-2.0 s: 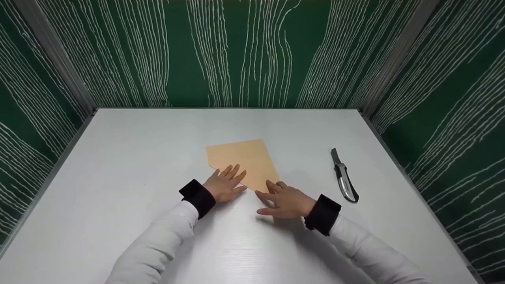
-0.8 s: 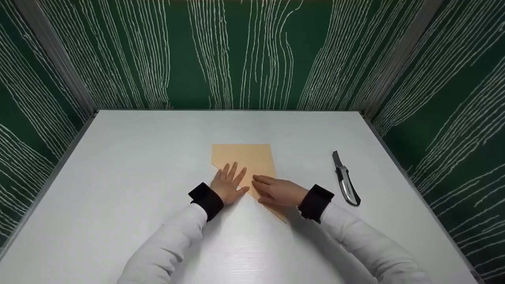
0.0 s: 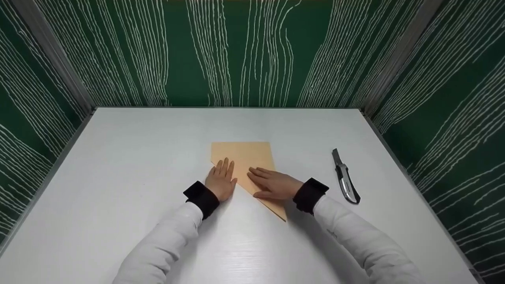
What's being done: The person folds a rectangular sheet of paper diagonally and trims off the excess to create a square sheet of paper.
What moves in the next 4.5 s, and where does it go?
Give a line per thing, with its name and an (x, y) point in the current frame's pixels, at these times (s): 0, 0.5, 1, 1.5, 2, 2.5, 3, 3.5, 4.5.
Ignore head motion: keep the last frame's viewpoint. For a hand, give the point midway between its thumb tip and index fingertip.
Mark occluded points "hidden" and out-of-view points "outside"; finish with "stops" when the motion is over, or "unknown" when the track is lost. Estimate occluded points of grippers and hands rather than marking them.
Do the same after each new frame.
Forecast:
left hand: (244, 169) (234, 165) (233, 164) (240, 168) unknown

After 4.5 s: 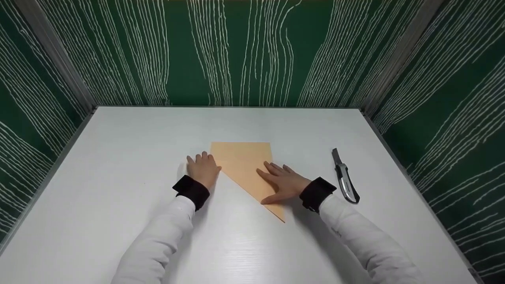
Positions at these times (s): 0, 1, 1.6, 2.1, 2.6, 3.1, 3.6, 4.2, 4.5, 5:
orange sheet of paper: (249, 168) (249, 169) (250, 167) (251, 166) (252, 164) (254, 164) (255, 166) (256, 168) (256, 169) (260, 178)
left hand: (225, 162) (223, 161) (230, 161) (231, 160) (231, 159) (233, 159) (233, 161) (231, 163) (231, 162) (237, 165)

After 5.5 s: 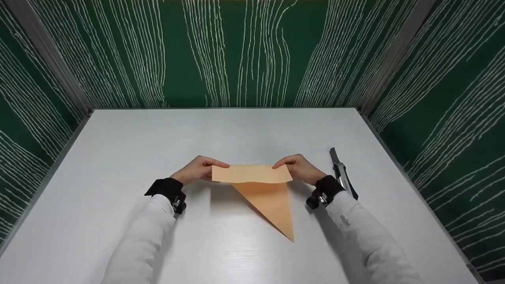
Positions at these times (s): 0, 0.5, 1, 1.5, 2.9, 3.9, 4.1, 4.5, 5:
orange sheet of paper: (260, 185) (261, 185) (261, 184) (260, 185) (258, 194) (259, 200) (260, 201) (258, 202) (252, 200)
left hand: (234, 167) (231, 166) (238, 165) (237, 164) (257, 174) (260, 177) (259, 178) (258, 179) (253, 178)
right hand: (286, 166) (288, 163) (284, 162) (282, 168) (275, 171) (265, 175) (265, 176) (267, 177) (276, 179)

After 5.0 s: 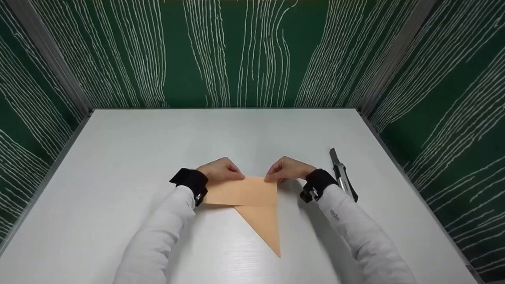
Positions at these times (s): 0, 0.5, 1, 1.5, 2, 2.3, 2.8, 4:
left hand: (253, 178) (253, 178) (251, 180) (240, 180) (236, 179) (234, 178) (232, 175) (231, 173)

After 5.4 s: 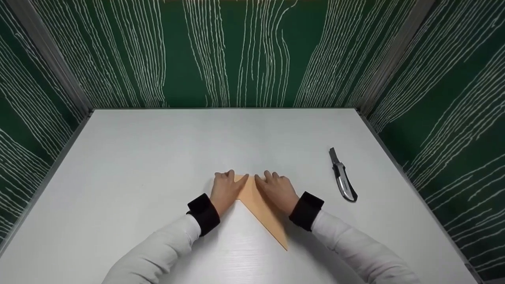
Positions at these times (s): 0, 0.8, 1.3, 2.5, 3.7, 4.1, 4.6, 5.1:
orange sheet of paper: (257, 196) (257, 196) (257, 196) (257, 196) (257, 197) (253, 198) (247, 200) (240, 200)
left hand: (251, 179) (247, 180) (236, 184) (238, 181) (258, 183) (256, 180) (253, 177) (252, 177)
right hand: (273, 178) (277, 179) (294, 181) (294, 180) (274, 179) (273, 182) (271, 189) (269, 193)

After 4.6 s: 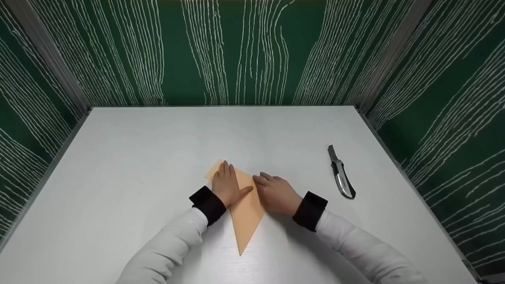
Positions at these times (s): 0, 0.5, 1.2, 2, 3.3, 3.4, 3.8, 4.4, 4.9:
orange sheet of paper: (246, 197) (238, 197) (235, 202) (245, 182) stops
right hand: (269, 186) (268, 190) (260, 192) unknown

